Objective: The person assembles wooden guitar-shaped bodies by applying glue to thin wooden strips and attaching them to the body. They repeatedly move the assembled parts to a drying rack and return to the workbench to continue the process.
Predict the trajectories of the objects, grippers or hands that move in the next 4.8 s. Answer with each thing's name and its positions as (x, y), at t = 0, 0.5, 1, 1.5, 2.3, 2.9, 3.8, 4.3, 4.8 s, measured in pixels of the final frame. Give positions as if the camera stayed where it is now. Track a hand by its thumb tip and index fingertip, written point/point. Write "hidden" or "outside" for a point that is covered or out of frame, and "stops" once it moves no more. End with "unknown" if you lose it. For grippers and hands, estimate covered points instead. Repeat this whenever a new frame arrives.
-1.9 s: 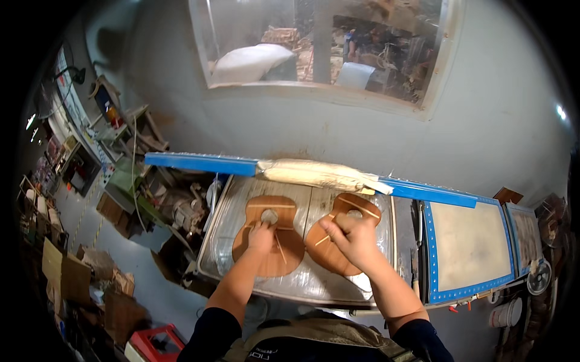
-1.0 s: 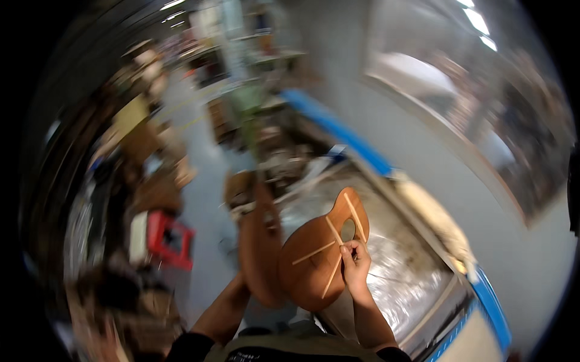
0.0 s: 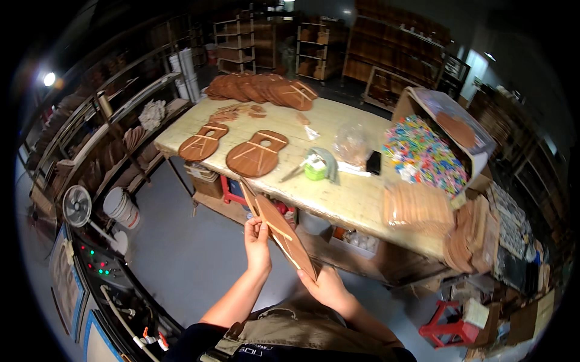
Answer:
braced wooden guitar top: (371, 190) (327, 88) hidden hidden hidden hidden hidden hidden hidden
braced wooden guitar top: (279, 231) (334, 101) (306, 96) (282, 88) (282, 88) (282, 88) (282, 88) (282, 88) hidden
braced wooden guitar top: (256, 154) (256, 154) (256, 154) (256, 154) (261, 159) (233, 133) (202, 140) (268, 150) (324, 293)
wooden guitar top with A-shaped bracing: (203, 142) (203, 142) (203, 142) (203, 142) (203, 142) (203, 142) (216, 143) (294, 206) outside
left hand: (265, 223)/(264, 220) (234, 170)/(232, 169) (205, 203)/(206, 201) (230, 177)/(232, 177) (240, 183)/(245, 177) (214, 164)/(219, 167) (184, 165)/(190, 162) (229, 167)/(246, 165) (287, 260)/(308, 269)
right hand: (301, 271)/(305, 259) (325, 124)/(327, 126) (307, 111)/(309, 111) (283, 139)/(285, 134) (279, 181)/(290, 177) (248, 153)/(255, 150) (222, 163)/(231, 158) (272, 248)/(292, 256) outside

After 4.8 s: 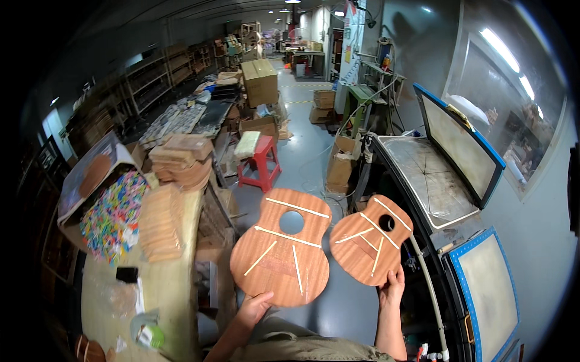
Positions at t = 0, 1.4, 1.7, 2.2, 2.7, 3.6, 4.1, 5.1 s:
braced wooden guitar top: (283, 247) (406, 160) (411, 147) hidden hidden hidden hidden hidden
wooden guitar top with A-shaped bracing: (371, 241) (436, 164) (436, 164) hidden hidden hidden hidden hidden
blue-framed vacuum press lid: (458, 145) (446, 122) (439, 121) (423, 162) (433, 175) (429, 178) (444, 202) hidden
black valve lever: hidden hidden hidden (419, 205) (398, 274) (391, 280) hidden hidden
left hand: (271, 294)/(268, 275) (390, 161)/(385, 162) (392, 153)/(395, 150) (409, 175)/(417, 172) (406, 183)/(415, 178) (405, 182)/(411, 179) (416, 190)/(422, 188) outside
right hand: (390, 271)/(395, 261) (457, 143)/(471, 136) (447, 135)/(452, 129) (402, 184)/(409, 180) (384, 275)/(393, 286) (347, 274)/(345, 288) (311, 298)/(304, 306) (179, 266)/(171, 263)

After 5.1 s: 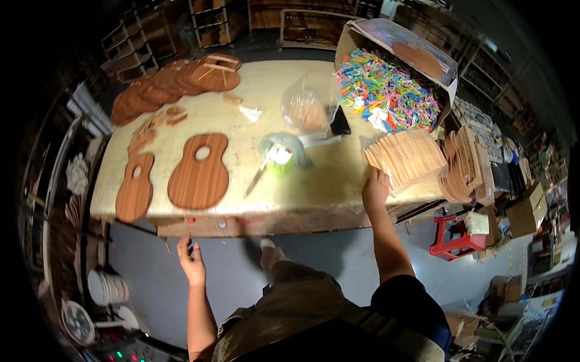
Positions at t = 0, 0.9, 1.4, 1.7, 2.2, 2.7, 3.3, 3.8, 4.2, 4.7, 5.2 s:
bunch of thin wooden strips: hidden (370, 170) (194, 177) (208, 181) (207, 181) (204, 183) (207, 188) (210, 192) (207, 195) (211, 195) (210, 190)
left hand: (195, 247)/(189, 237) (203, 185)/(205, 179) (203, 205)/(206, 199) (203, 201)/(205, 196) (201, 199)/(204, 192) (200, 198)/(202, 194) (199, 193)/(200, 186) (195, 194)/(200, 190) (192, 196)/(197, 192) (195, 201)/(200, 195) (198, 194)/(201, 188)
right hand: (371, 180)/(373, 170) (368, 170)/(372, 169) (204, 175)/(202, 168) (224, 189)/(226, 182) (218, 194)/(216, 189) (221, 181)/(218, 178) (217, 186)/(213, 180) (356, 171)/(362, 168) (383, 190)/(384, 189) (254, 169)/(254, 167) (259, 183)/(271, 176)

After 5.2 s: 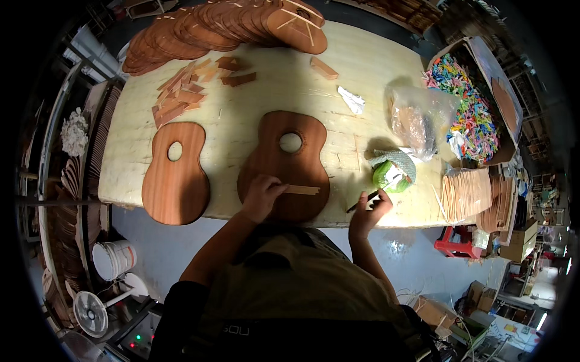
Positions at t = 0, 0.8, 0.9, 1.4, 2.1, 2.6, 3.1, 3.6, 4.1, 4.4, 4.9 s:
glue brush: (372, 195) (398, 194) (401, 197) (401, 181) (356, 203) (375, 197) stops
bunch of thin wooden strips: (299, 190) (314, 178) (317, 178) (356, 186) (347, 175) (321, 179) (293, 171) (268, 150) (273, 151) (273, 151) (276, 166)
left hand: (281, 192)/(287, 186) (309, 177)/(312, 180) (313, 176)/(316, 181) (351, 184)/(357, 194) (342, 173)/(350, 180) (314, 177)/(323, 181) (289, 177)/(298, 167) (270, 151)/(265, 149) (274, 152)/(263, 151) (271, 150)/(263, 149) (272, 171)/(273, 167)
right hand: (361, 194)/(376, 190) (406, 199)/(405, 202) (407, 201)/(405, 204) (398, 197)/(404, 190) (368, 215)/(374, 205) (374, 195)/(377, 194) (307, 184)/(306, 184) (314, 136)/(310, 130) (319, 152)/(328, 137) (318, 150)/(326, 136) (292, 174)/(291, 172)

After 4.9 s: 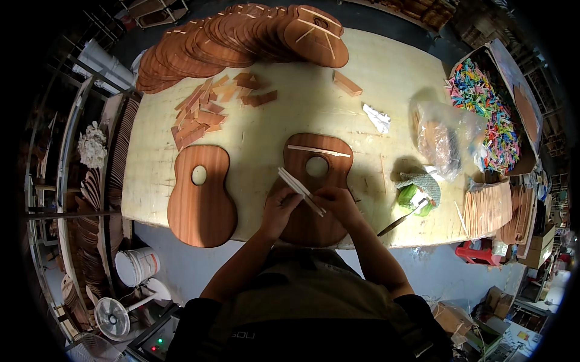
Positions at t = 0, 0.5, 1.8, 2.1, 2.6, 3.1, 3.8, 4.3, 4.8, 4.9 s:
bunch of thin wooden strips: (302, 191) (292, 197) hidden hidden hidden hidden hidden hidden hidden hidden
left hand: (298, 197)/(299, 191) (293, 201)/(285, 199) (198, 189)/(198, 189) (191, 183)/(187, 179) (193, 184)/(187, 182) (197, 185)/(192, 183) (188, 207)/(185, 196) (190, 207)/(185, 192) (186, 208)/(178, 192) (183, 208)/(173, 192)
right hand: (318, 198)/(317, 196) (335, 190)/(340, 177) (226, 175)/(224, 164) (223, 165)/(223, 150) (229, 175)/(236, 158) (232, 177)/(238, 160) (213, 193)/(211, 191) (231, 205)/(233, 188) (243, 175)/(246, 161) (263, 141)/(263, 128)

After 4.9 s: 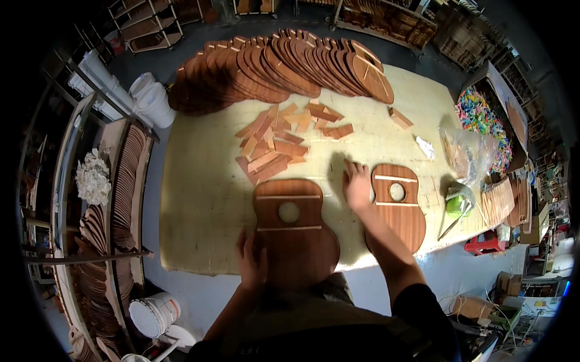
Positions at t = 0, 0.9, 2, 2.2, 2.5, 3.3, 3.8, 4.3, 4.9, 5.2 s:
glue brush: (451, 226) (451, 226) (438, 222) (423, 254) (425, 223) (399, 212) (460, 217) (464, 216) (420, 241) (404, 234)
small flat wooden bridge plate: (337, 131) (329, 220) (429, 246) (415, 236) (408, 245) (391, 228) (393, 228) (393, 228) hidden hidden
small flat wooden bridge plate: hidden hidden hidden hidden hidden hidden (371, 226) (389, 239) (405, 241) (374, 243)
left hand: (263, 250)/(253, 233) (330, 219)/(338, 207) (425, 240)/(428, 240) (408, 230)/(415, 230) (399, 252)/(400, 237) (377, 252)/(380, 240) (378, 242)/(377, 229) (390, 238)/(389, 226) (400, 234)/(406, 230) (369, 253)/(369, 240)
right hand: (345, 173)/(344, 160) (356, 236)/(359, 224) (446, 234)/(445, 228) (434, 253)/(437, 245) (419, 244)/(417, 243) (398, 228)/(400, 226) (460, 224)/(459, 224) (470, 219)/(468, 222) (430, 251)/(434, 243) (394, 249)/(394, 251)

